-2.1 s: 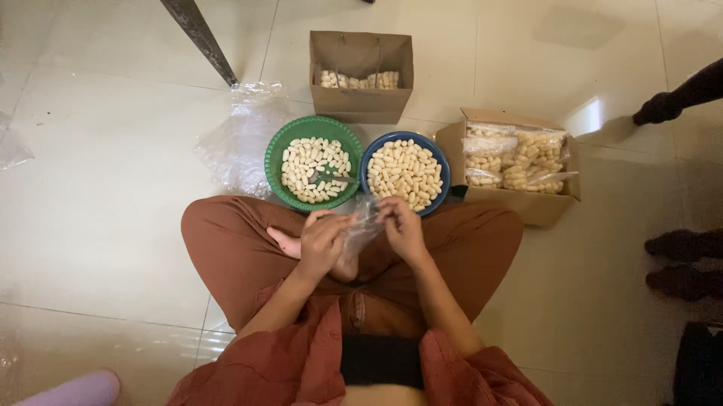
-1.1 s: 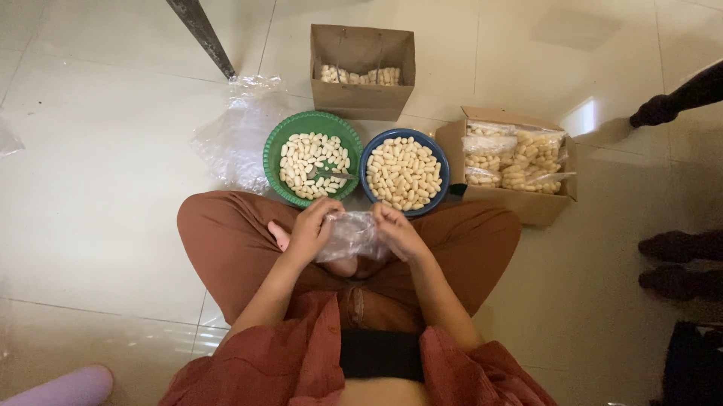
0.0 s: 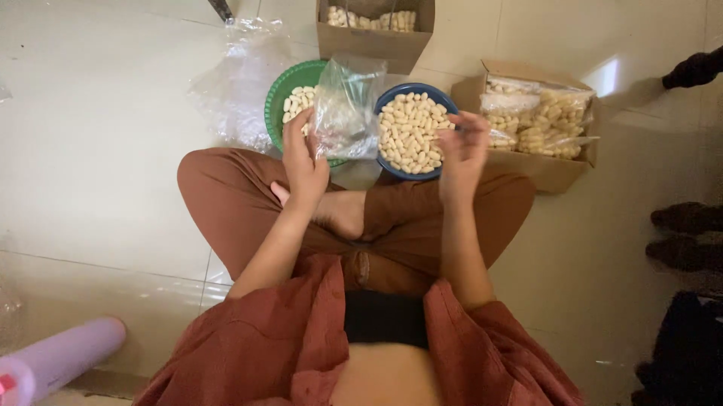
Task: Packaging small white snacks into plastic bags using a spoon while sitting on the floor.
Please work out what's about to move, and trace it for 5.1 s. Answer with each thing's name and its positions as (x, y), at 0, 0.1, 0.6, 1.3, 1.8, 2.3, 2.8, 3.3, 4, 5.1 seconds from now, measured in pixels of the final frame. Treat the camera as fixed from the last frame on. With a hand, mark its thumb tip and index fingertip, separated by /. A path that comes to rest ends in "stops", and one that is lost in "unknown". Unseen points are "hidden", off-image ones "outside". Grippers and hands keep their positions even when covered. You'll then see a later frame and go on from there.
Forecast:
small clear plastic bag: (347, 108) (362, 102) (379, 110) (369, 114) (362, 133) (368, 152) (381, 147) (334, 140) (329, 142) (293, 127)
left hand: (312, 140)/(312, 110) (329, 141)/(331, 100) (347, 140)/(346, 95) (339, 144)/(346, 141) (347, 143)/(345, 144) (354, 158)/(346, 143) (305, 135)/(310, 134) (304, 147)/(307, 139) (344, 167)/(316, 125) (314, 148)/(270, 108)
right hand: (438, 133)/(462, 117) (376, 163)/(421, 112) (420, 123)/(409, 97) (407, 135)/(384, 119) (413, 142)/(377, 147) (401, 147)/(386, 156) (418, 145)/(409, 155) (368, 148)/(352, 133) (346, 135)/(346, 136) (334, 97)/(344, 126)

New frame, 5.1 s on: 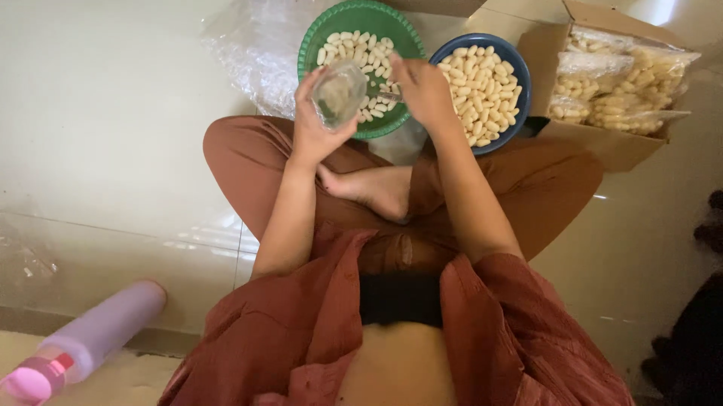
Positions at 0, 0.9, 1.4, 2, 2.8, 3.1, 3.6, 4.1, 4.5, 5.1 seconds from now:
small clear plastic bag: (339, 94) (349, 97) (338, 85) (341, 74) (337, 73) (337, 73) (337, 74) (349, 76) (342, 77) (327, 71)
metal spoon: (382, 94) (389, 51) (368, 93) (416, 62) (412, 60) (380, 85) (372, 99) (411, 66) (389, 59) (379, 109)
left hand: (360, 118)/(314, 71) (366, 123)/(326, 74) (358, 113)/(313, 67) (354, 99)/(317, 55) (357, 95)/(311, 55) (355, 96)/(313, 58) (355, 94)/(314, 62) (361, 102)/(328, 58) (360, 100)/(321, 58) (348, 93)/(294, 57)
right hand: (392, 57)/(398, 92) (402, 90)/(401, 69) (370, 97)/(365, 91) (440, 89)/(433, 76) (435, 90)/(426, 73) (400, 107)/(393, 96) (400, 113)/(379, 106) (445, 85)/(433, 76) (438, 94)/(413, 68) (412, 117)/(398, 106)

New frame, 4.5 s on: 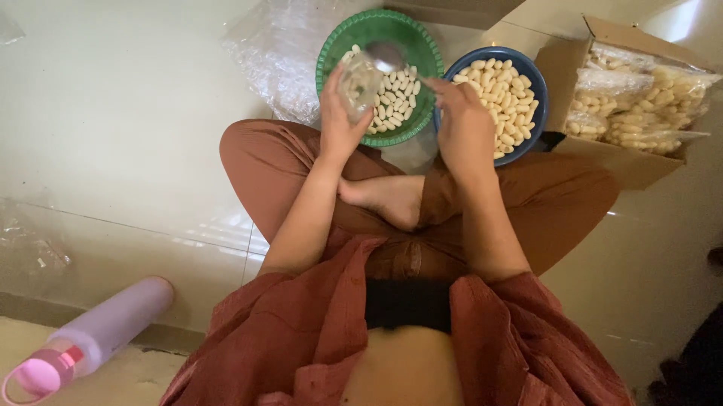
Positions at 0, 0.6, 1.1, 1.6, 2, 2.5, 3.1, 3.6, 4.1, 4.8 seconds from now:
small clear plastic bag: (359, 85) (344, 78) (352, 79) (368, 85) (357, 81) (346, 77) (356, 81) (368, 88) (352, 79) (349, 77)
metal spoon: (408, 70) (394, 117) (402, 110) (421, 81) (431, 60) (398, 92) (413, 90) (408, 80) (415, 92) (401, 107)
left hand: (376, 108)/(339, 65) (364, 100)/(313, 64) (369, 101)/(322, 65) (380, 112)/(351, 64) (373, 103)/(333, 62) (366, 101)/(319, 60) (372, 100)/(332, 63) (380, 110)/(350, 65) (372, 100)/(327, 61) (368, 100)/(323, 60)
right hand: (455, 106)/(432, 79) (426, 126)/(412, 114) (429, 111)/(421, 112) (461, 91)/(450, 87) (470, 82)/(461, 76) (420, 118)/(403, 89) (442, 105)/(432, 95) (455, 95)/(438, 82) (453, 119)/(436, 90) (435, 117)/(421, 110)

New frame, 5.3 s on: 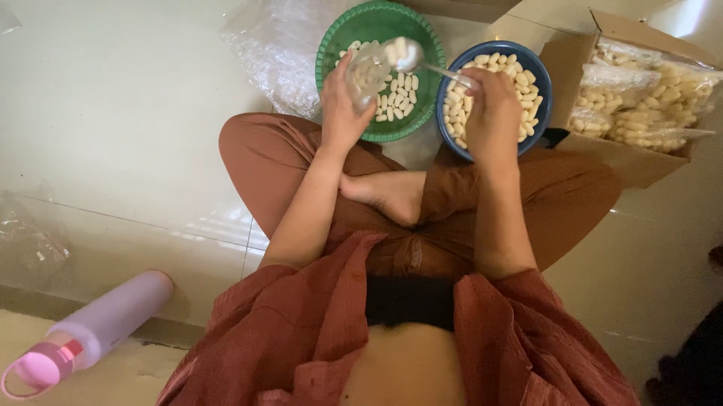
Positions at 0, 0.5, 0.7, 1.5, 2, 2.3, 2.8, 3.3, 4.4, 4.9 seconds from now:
small clear plastic bag: (367, 74) (356, 70) (353, 71) (362, 75) (369, 82) (359, 75) stops
metal spoon: (432, 67) (434, 64) (405, 73) (428, 68) (411, 78) (430, 62) (387, 115) (417, 89) (404, 75) (400, 83)
left hand: (380, 103)/(349, 54) (367, 92)/(332, 53) (364, 93)/(328, 51) (373, 99)/(342, 55) (380, 103)/(351, 56) (374, 97)/(338, 54) stops
right hand: (476, 83)/(464, 74) (459, 98)/(455, 70) (435, 110)/(415, 78) (461, 92)/(456, 83) (457, 106)/(443, 85) (467, 86)/(459, 71) (413, 125)/(400, 113) (454, 100)/(444, 93) (429, 98)/(418, 83) (423, 95)/(420, 91)

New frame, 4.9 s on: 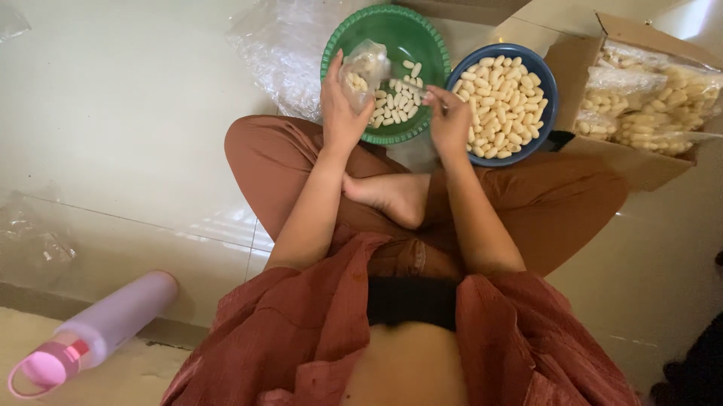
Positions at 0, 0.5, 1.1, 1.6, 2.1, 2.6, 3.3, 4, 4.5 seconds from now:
metal spoon: (404, 85) (425, 68) (412, 89) (401, 101) (437, 67) (434, 60) (392, 117) (437, 67) (442, 66)
left hand: (375, 94)/(338, 55) (380, 106)/(353, 58) (378, 102)/(344, 57) (380, 99)/(342, 56) (380, 103)/(354, 59) (382, 105)/(347, 56) (375, 99)/(339, 57) (384, 102)/(356, 58) (381, 99)/(348, 58)
right hand: (427, 97)/(424, 92) (469, 87)/(459, 75) (433, 102)/(429, 91) (418, 110)/(415, 106) (478, 88)/(472, 78) (473, 83)/(469, 72) (415, 122)/(408, 114) (481, 86)/(474, 77) (473, 84)/(471, 75)

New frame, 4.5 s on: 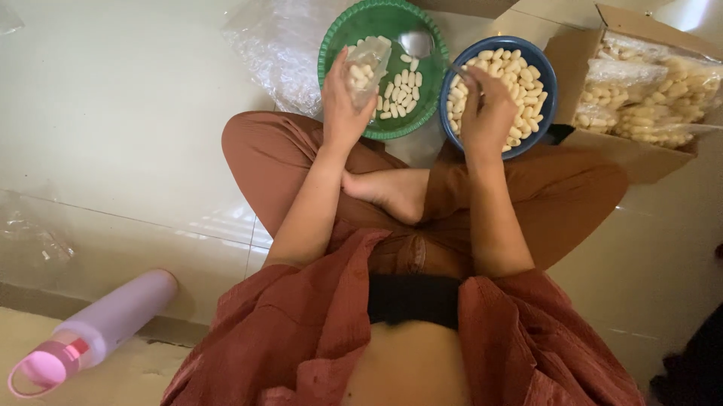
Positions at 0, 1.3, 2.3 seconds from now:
small clear plastic bag: (366, 70) (361, 68) (372, 102)
left hand: (378, 93)/(344, 51) (377, 86)/(339, 50) (359, 106)/(367, 37)
right hand: (471, 77)/(469, 67) (461, 85)/(462, 75) (414, 131)/(419, 118)

